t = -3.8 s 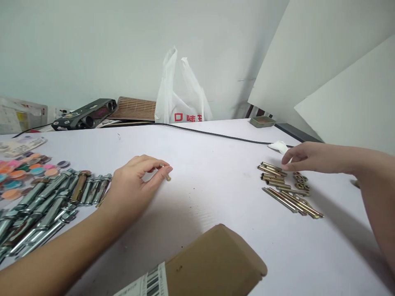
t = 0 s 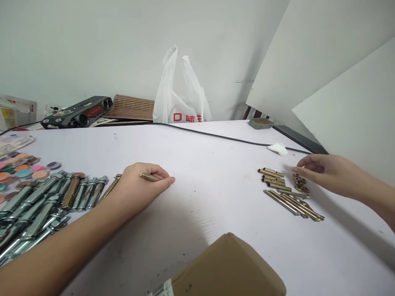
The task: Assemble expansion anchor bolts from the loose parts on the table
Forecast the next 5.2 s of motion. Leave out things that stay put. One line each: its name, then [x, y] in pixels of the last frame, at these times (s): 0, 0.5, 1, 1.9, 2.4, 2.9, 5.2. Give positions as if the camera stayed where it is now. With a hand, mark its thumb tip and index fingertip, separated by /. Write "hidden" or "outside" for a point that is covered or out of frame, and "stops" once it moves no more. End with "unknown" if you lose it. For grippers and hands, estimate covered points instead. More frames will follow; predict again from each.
brass threaded bolt: [149, 177] [156, 176] [155, 175] [156, 176] [156, 178] [158, 178] [163, 172]
brass expansion sleeve: [154, 178] [158, 180] [156, 178] [157, 180] [157, 182] [158, 181] [162, 176]
brass flat washer: hidden hidden hidden [299, 197] [270, 182] [230, 160] [163, 171]
left hand: [173, 178]/[167, 180] [173, 179]/[156, 188] [172, 177]/[153, 185] [172, 177]/[155, 186] [168, 180]/[155, 189] [170, 181]/[156, 188] [169, 181]/[164, 187]

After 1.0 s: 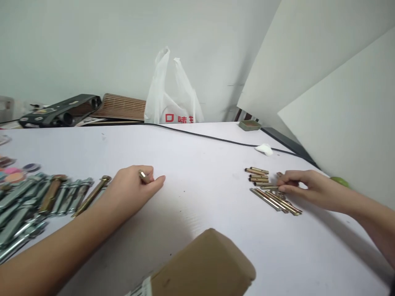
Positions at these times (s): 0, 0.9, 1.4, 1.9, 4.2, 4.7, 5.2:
brass threaded bolt: [144, 177] [146, 178] [146, 180] [148, 180] [153, 173] [151, 175] [150, 177]
brass flat washer: hidden [284, 195] [256, 181] [218, 161] [153, 173] [152, 174] [151, 176]
brass hex nut: hidden hidden hidden hidden hidden [277, 178] [229, 176]
left hand: [162, 179]/[143, 187] [163, 178]/[145, 188] [158, 182]/[145, 190] [160, 182]/[145, 190] [159, 182]/[154, 188] stops
right hand: [283, 187]/[280, 190] [287, 195]/[286, 196] unknown

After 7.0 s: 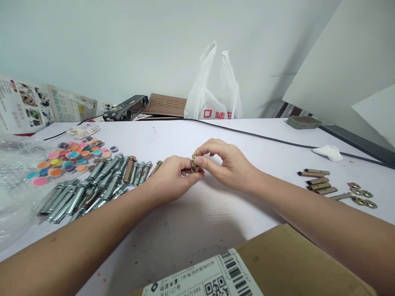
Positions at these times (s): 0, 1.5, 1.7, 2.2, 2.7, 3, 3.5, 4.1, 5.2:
brass flat washer: [196, 166] hidden [199, 163] [199, 165] [200, 166] [203, 163] [206, 160] [205, 164] hidden
brass hex nut: [194, 160] [199, 160] [199, 159] [199, 161] [201, 162] [201, 161] [208, 158] [206, 163] [158, 156]
left hand: [203, 174]/[200, 179] [202, 175]/[200, 182] [202, 175]/[199, 183] [200, 176]/[200, 180] [200, 176]/[200, 180] [200, 175]/[201, 182] [198, 166]/[201, 171] [190, 152]/[178, 180] [158, 158]/[149, 172]
right hand: [197, 160]/[196, 163] [196, 167]/[201, 158] [199, 169]/[193, 155] [209, 159]/[203, 164] [208, 152]/[197, 152] [196, 166]/[197, 162] [211, 162]/[201, 157] [209, 168]/[197, 158] [275, 143]/[275, 146]

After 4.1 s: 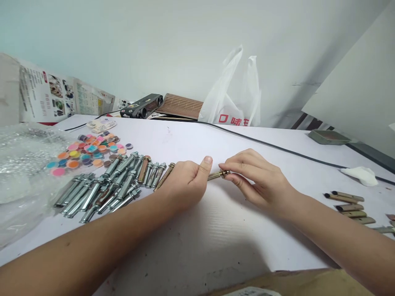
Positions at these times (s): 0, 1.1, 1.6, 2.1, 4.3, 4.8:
brass threaded bolt: [215, 176] hidden hidden [167, 173] stops
brass expansion sleeve: [215, 176] hidden hidden [168, 171] stops
brass flat washer: [223, 173] hidden hidden [173, 162] stops
brass hex nut: [226, 173] [174, 159] stops
brass threaded bolt: hidden hidden hidden [356, 216] [222, 180] [223, 181]
left hand: [211, 160]/[195, 188] [175, 161]/[164, 175] unknown
right hand: [230, 180]/[219, 168] [314, 162]/[309, 164] unknown

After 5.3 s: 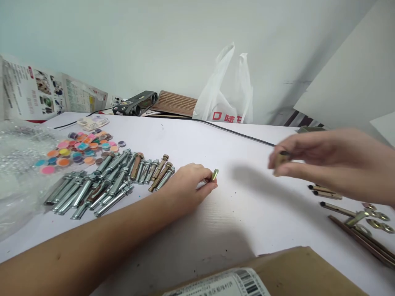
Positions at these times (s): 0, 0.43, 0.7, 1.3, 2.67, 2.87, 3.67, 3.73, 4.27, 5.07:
brass threaded bolt: [214, 176] [214, 176] [212, 176] [213, 178] [203, 166] [200, 161] stops
brass expansion sleeve: [281, 160] [219, 155] [216, 159] [214, 176] [202, 168] [199, 164] [203, 164] stops
bunch of loose brass anchor parts: [354, 218] [354, 218] [354, 218] [354, 218] [354, 218] [354, 218] [354, 218] [354, 218] [355, 212] [256, 176]
left hand: [214, 183]/[212, 189] [215, 184]/[213, 187] [214, 184]/[213, 187] [214, 185]/[209, 188] [205, 172]/[205, 171] [208, 169]/[204, 168] [208, 168]/[204, 172] stops
right hand: [261, 165]/[263, 161] [212, 158]/[215, 158] [214, 170]/[213, 165] [222, 165]/[215, 177] unknown

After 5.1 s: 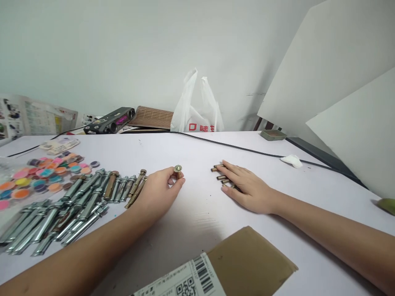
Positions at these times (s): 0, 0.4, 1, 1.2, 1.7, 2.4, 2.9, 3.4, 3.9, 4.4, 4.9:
brass threaded bolt: [178, 173] [170, 171] [174, 171] [176, 170] [175, 171] [176, 172] [175, 172] [175, 172] [174, 173] [130, 173] hidden
brass expansion sleeve: [179, 175] [171, 173] [174, 173] [176, 172] [175, 173] [177, 174] [175, 173] [176, 173] [175, 175] [131, 172] hidden
brass flat washer: [178, 169] [169, 167] [174, 167] [175, 166] [175, 167] [175, 168] [175, 167] [175, 167] [175, 171] [134, 166] hidden
brass hex nut: hidden hidden [194, 162] [192, 164] [186, 154] [174, 165] [174, 165] [175, 165] [175, 169] [135, 164] hidden
bunch of loose brass anchor parts: [225, 178] [183, 171] [196, 177] stops
brass expansion sleeve: hidden hidden [187, 171] [187, 171] [187, 171] [187, 171] [187, 171] [187, 171] [187, 171] [186, 173] [186, 153]
left hand: [183, 178]/[182, 182] [176, 175]/[177, 177] [178, 176]/[176, 181] [180, 176]/[180, 179] [180, 178]/[180, 177] [180, 178]/[179, 180] [181, 178]/[179, 181] [181, 179]/[179, 181] [179, 179]/[178, 181] [134, 179]/[122, 183] [168, 176]/[164, 176]
right hand: [226, 189]/[219, 166] [180, 181]/[176, 161] [196, 159]/[195, 160] [192, 164]/[193, 166] [187, 157]/[189, 158] [176, 164]/[170, 162] [189, 150]/[180, 163] [196, 143]/[198, 168] [193, 151]/[190, 160] [189, 172]/[192, 172] [192, 153]/[190, 156]

